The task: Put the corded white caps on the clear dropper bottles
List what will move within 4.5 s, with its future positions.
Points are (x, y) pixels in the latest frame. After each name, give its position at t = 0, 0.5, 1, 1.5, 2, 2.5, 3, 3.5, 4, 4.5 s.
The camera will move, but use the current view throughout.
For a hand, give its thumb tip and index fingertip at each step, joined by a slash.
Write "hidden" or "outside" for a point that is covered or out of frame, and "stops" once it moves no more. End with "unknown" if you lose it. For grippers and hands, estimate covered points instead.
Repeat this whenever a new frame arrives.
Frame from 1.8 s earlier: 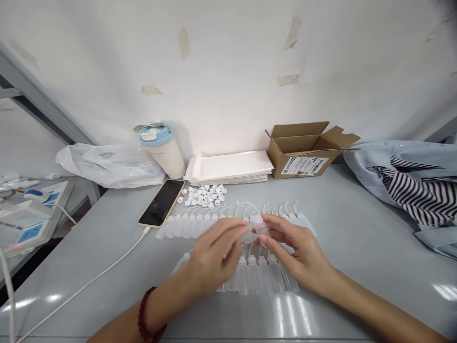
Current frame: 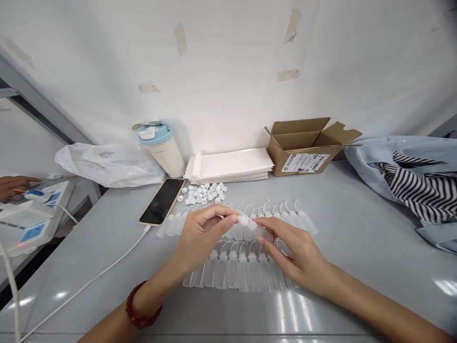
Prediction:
clear dropper bottle with cord: (261, 232) (260, 231) (264, 236) (264, 235) (265, 236) (265, 239) (265, 239) (267, 241) (264, 241) (262, 242)
small white cap: (241, 219) (247, 226) (246, 232) (247, 234) (250, 233) (251, 238) (253, 238) (250, 240) stops
left hand: (236, 217)/(239, 220) (243, 225)/(245, 226) (247, 235)/(248, 231) (251, 235)/(247, 239) (252, 234)/(251, 243) (251, 242)/(257, 243) (249, 244)/(258, 241) (250, 239)/(242, 258) (248, 243)/(241, 262) (250, 239)/(241, 270)
right hand: (262, 239)/(252, 225) (264, 239)/(250, 224) (263, 231)/(250, 232) (261, 242)/(254, 232) (261, 237)/(255, 233) (259, 233)/(254, 239) (261, 234)/(258, 239) (260, 247)/(256, 235) (269, 243)/(254, 239) (267, 247)/(253, 235)

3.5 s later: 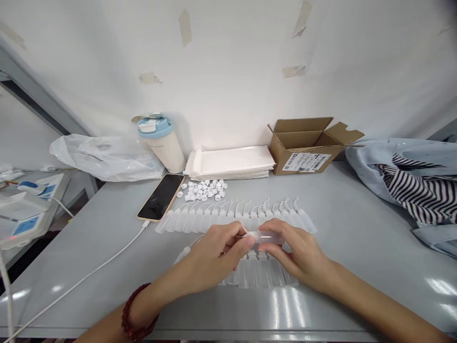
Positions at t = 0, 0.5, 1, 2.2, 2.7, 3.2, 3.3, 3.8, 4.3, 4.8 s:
clear dropper bottle with cord: (269, 238) (268, 239) (266, 239) (281, 201) (294, 180) stops
clear dropper bottle with cord: (308, 222) (308, 222) (308, 222) (308, 222) (308, 222) (308, 222) (308, 222) (312, 223) (310, 197) (275, 230)
small white cap: (252, 237) (252, 238) (252, 239) (269, 197) (287, 179) (282, 179) stops
small white cap: hidden hidden hidden hidden hidden hidden hidden (212, 192) (219, 197) (253, 228)
left hand: (252, 236)/(243, 255) (250, 240)/(242, 259) (252, 236)/(243, 267) (222, 205)/(225, 205) (192, 186)/(196, 185) (194, 186)/(197, 188) (195, 185)/(198, 186) (209, 192)/(210, 191) (215, 196)/(218, 196) (245, 220)/(251, 223)
right hand: (262, 244)/(258, 232) (272, 241)/(256, 236) (269, 244)/(255, 232) (281, 197)/(285, 214) (300, 181)/(294, 180) (300, 184)/(297, 186) (299, 189)/(303, 196) (302, 215)/(309, 220) (300, 200)/(297, 200) (272, 227)/(254, 229)

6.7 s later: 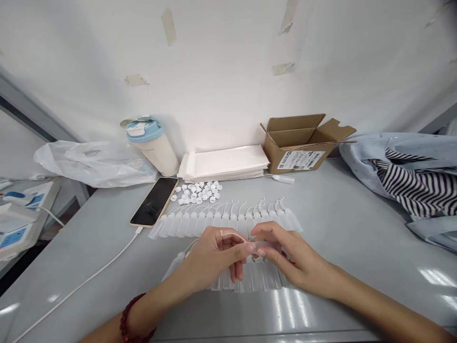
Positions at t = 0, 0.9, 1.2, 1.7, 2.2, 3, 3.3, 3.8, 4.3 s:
clear dropper bottle with cord: (266, 248) (265, 250) (266, 251) (268, 243) (266, 237) (267, 244) (264, 245) (264, 237) (287, 178)
small white cap: (252, 247) (254, 249) (254, 252) (251, 243) (250, 242) (249, 252) (248, 253) (251, 245) (277, 177)
left hand: (258, 246)/(254, 258) (258, 247)/(258, 259) (254, 246)/(257, 260) (252, 245)/(251, 242) (251, 241)/(245, 262) (258, 257)/(247, 281) (253, 258)/(230, 276) (250, 251)/(243, 255) (217, 206)/(216, 200)
right hand: (260, 248)/(250, 239) (259, 244)/(253, 237) (258, 245)/(251, 238) (256, 239)/(254, 233) (263, 241)/(258, 240) (265, 246)/(258, 245) (263, 245)/(259, 247) (260, 233)/(260, 242) (295, 181)/(290, 174)

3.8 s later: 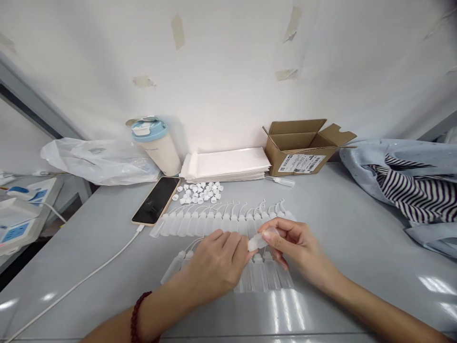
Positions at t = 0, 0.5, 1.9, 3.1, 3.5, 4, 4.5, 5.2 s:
clear dropper bottle with cord: (266, 238) (288, 181) (291, 187) stops
clear dropper bottle with cord: (291, 216) (291, 216) (291, 216) (284, 217) (265, 247) (268, 245) (272, 246) (270, 250)
small white cap: (252, 245) (278, 180) (281, 183) stops
small white cap: hidden hidden (211, 197) (232, 219) (245, 230) (251, 239) (254, 245) (252, 250)
left hand: (251, 252)/(244, 256) (219, 206)/(218, 200) (211, 198)/(212, 195) (236, 219)/(237, 214) (251, 235)/(248, 228) (256, 244)/(253, 240) (255, 251)/(254, 253) (253, 254)/(253, 263)
right hand: (262, 234)/(261, 243) (296, 184)/(291, 177) (297, 191)/(299, 193) (282, 209)/(271, 214) (263, 240)/(248, 243) (256, 255)/(253, 243) (258, 251)/(255, 245) (258, 255)/(253, 244)

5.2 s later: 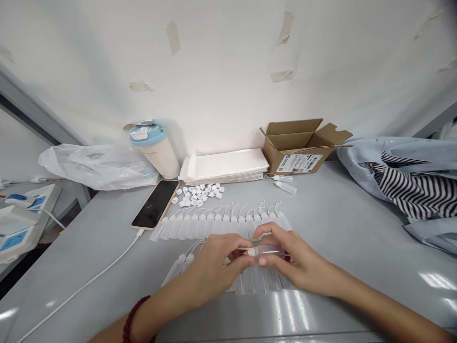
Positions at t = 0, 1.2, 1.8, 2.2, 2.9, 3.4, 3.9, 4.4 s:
clear dropper bottle with cord: (269, 251) (265, 237) (267, 240) (265, 239) (265, 233) (294, 191) (294, 193) (295, 195)
small white cap: (252, 252) (248, 241) (250, 245) (250, 246) (249, 236) (282, 186) (284, 188) (285, 189)
left hand: (253, 255)/(253, 264) (251, 238)/(248, 261) (246, 253)/(246, 259) (252, 244)/(249, 271) (246, 240)/(244, 238) (194, 200)/(201, 199) (198, 202)/(206, 199) (200, 203)/(206, 199)
right hand: (258, 256)/(253, 245) (266, 242)/(257, 234) (266, 237)/(259, 244) (266, 241)/(255, 236) (267, 230)/(258, 226) (288, 191)/(294, 191) (292, 190)/(295, 192) (289, 195)/(295, 202)

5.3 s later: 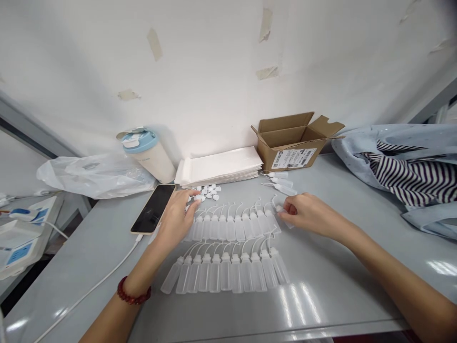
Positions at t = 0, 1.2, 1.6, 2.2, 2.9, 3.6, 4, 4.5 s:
clear dropper bottle with cord: (285, 216) (259, 245) (260, 246) (260, 249) (264, 252) (261, 250) (265, 251) (260, 247)
small white cap: (198, 198) (242, 239) (244, 242) (247, 248) (252, 251) (251, 248) (253, 251) (251, 245)
left hand: (197, 200)/(199, 196) (244, 243)/(250, 248) (245, 246)/(247, 242) (251, 253)/(257, 249) (253, 255)/(247, 257) (248, 244)/(239, 271) (254, 259)/(254, 253) (248, 242)/(240, 272)
right hand: (282, 213)/(290, 221) (250, 231)/(240, 236) (249, 240)/(243, 251) (248, 245)/(258, 260) (250, 229)/(263, 254) (253, 235)/(262, 255) (251, 225)/(260, 252) (252, 241)/(256, 249)

